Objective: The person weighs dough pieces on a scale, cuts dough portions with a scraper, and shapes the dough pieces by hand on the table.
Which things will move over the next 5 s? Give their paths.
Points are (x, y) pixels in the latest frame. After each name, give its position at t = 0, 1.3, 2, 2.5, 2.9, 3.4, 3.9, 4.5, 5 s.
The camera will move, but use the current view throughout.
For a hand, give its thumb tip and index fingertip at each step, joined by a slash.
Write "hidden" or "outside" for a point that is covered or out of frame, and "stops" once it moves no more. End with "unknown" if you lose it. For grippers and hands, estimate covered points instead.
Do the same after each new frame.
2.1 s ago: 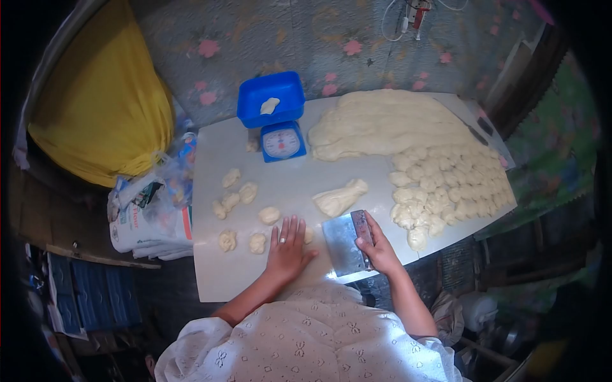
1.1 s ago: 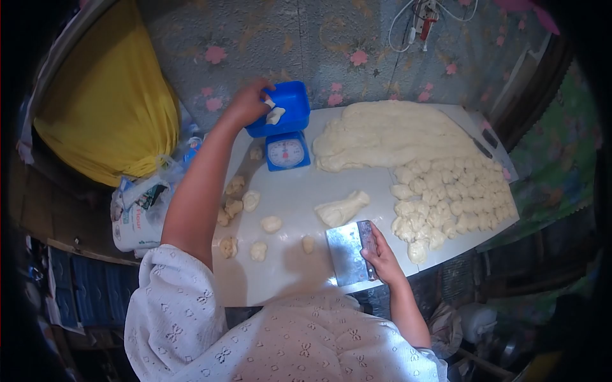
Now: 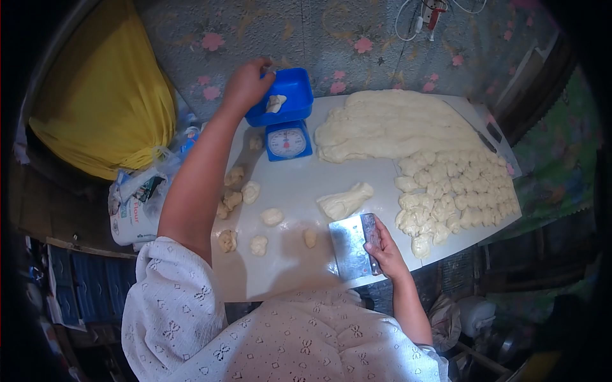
metal dough scraper: (356, 247) (355, 246) (356, 245) (357, 246) (356, 246) (333, 245) (325, 243) (296, 227) (333, 250)
dough portion: (275, 103) (281, 84) (283, 96) (284, 101) stops
left hand: (272, 76)/(269, 62) (275, 73)/(276, 72) (283, 87)/(280, 83) (286, 82)/(278, 74) (313, 242)/(313, 226) (309, 246)/(307, 236) (305, 248)/(304, 240) (297, 258)/(300, 251) (298, 272)/(295, 263)
right hand: (365, 246)/(372, 217) (365, 246)/(371, 219) (366, 246)/(372, 218) (366, 246)/(372, 218) (365, 245)/(372, 217) (343, 247)/(352, 215) (333, 245)/(341, 210) (305, 243)/(297, 211) (341, 250)/(343, 216)

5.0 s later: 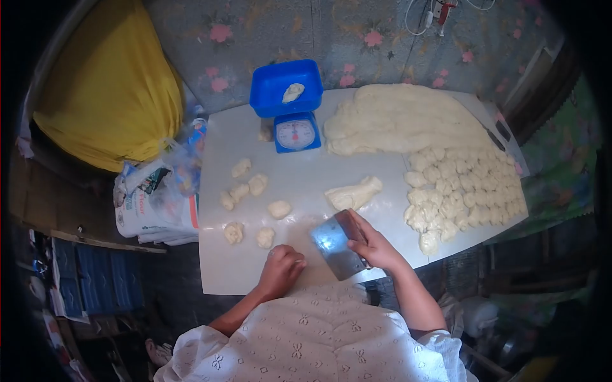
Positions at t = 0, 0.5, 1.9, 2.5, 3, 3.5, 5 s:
metal dough scraper: (340, 244) (353, 242) (356, 239) (357, 239) (357, 239) (357, 239) (325, 236)
left hand: (304, 266)/(302, 256) (302, 262)/(303, 250) (288, 80)/(295, 66) (286, 83)/(291, 62) (305, 90)/(299, 90) (310, 235)/(315, 225) (313, 246)/(309, 217)
right hand: (349, 245)/(351, 210) (364, 240)/(367, 209) stops

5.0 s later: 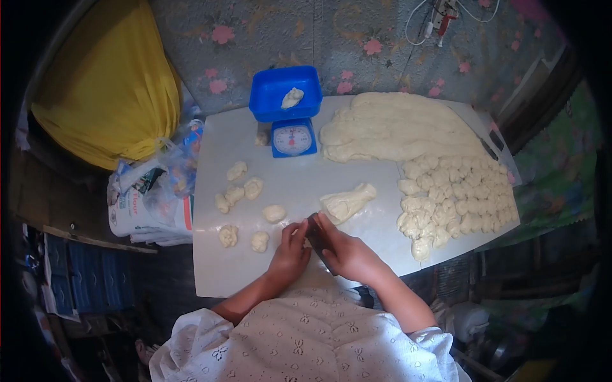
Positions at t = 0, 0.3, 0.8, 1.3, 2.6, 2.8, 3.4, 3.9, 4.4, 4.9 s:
metal dough scraper: (320, 241) (301, 216) (331, 236) (335, 233) stops
dough portion: (293, 97) (293, 97) (293, 97) (293, 97) (293, 97) (293, 97) (293, 97) (294, 99) (294, 101) (280, 74)
left hand: (307, 250)/(304, 222) (305, 254)/(308, 228) (255, 222)/(255, 207) (282, 93)/(297, 69) (292, 78)/(291, 74) (294, 68)/(296, 62) (423, 264)/(420, 238) (307, 88)/(313, 80) (291, 105)/(297, 90) (281, 73)/(290, 63)
right hand: (329, 254)/(326, 215) (312, 233)/(307, 202) (339, 236)/(346, 202) (343, 237)/(349, 204) stops

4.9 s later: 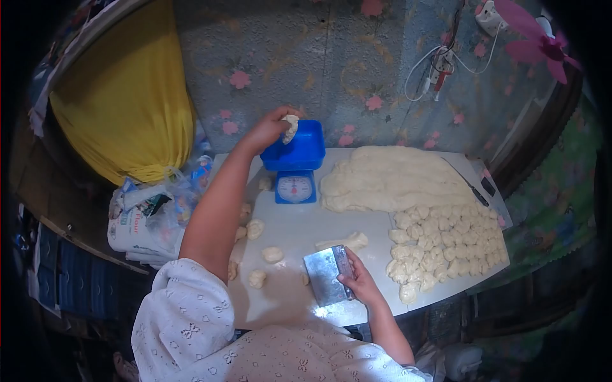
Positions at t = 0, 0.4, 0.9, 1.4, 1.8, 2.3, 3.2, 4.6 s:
metal dough scraper: (330, 275) (330, 275) (329, 275) (330, 274) (329, 274) (329, 274) (330, 275) (358, 262)
dough portion: (290, 128) (270, 123) (292, 133) (297, 147) (296, 148) (301, 148) (220, 171) (240, 260)
short dough strip: (344, 242) (344, 242) (344, 242) (344, 242) (344, 242) (344, 242) (344, 242) (329, 252)
left hand: (291, 127)/(299, 118) (266, 120)/(276, 109) (290, 135)/(291, 119) (288, 136)/(293, 132) (288, 113)/(285, 113) (302, 148)/(300, 129) (200, 158)/(229, 152) (318, 258)/(321, 250)
right hand: (337, 278)/(344, 249) (337, 278)/(344, 249) (338, 278)/(345, 249) (338, 278)/(346, 250) (338, 277)/(345, 249) (338, 277)/(345, 249) (340, 274)/(346, 249) (376, 263)/(376, 241)

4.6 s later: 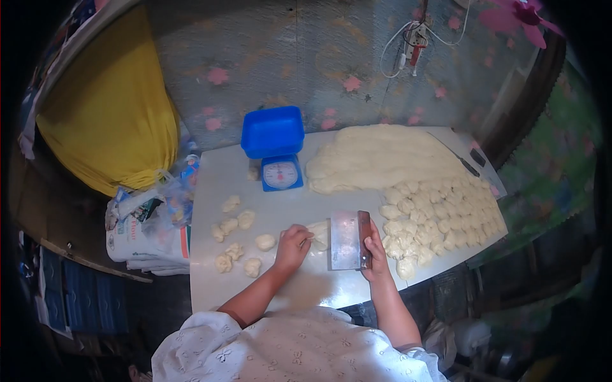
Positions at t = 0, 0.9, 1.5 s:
metal dough scraper: (350, 241) (324, 224) (309, 214)
short dough strip: (320, 234) (316, 230) (342, 219)
left hand: (310, 241)/(312, 233) (320, 242)/(307, 219) (321, 249)/(315, 229)
right hand: (368, 239)/(366, 219) (334, 236)/(334, 203) (314, 238)/(311, 202)

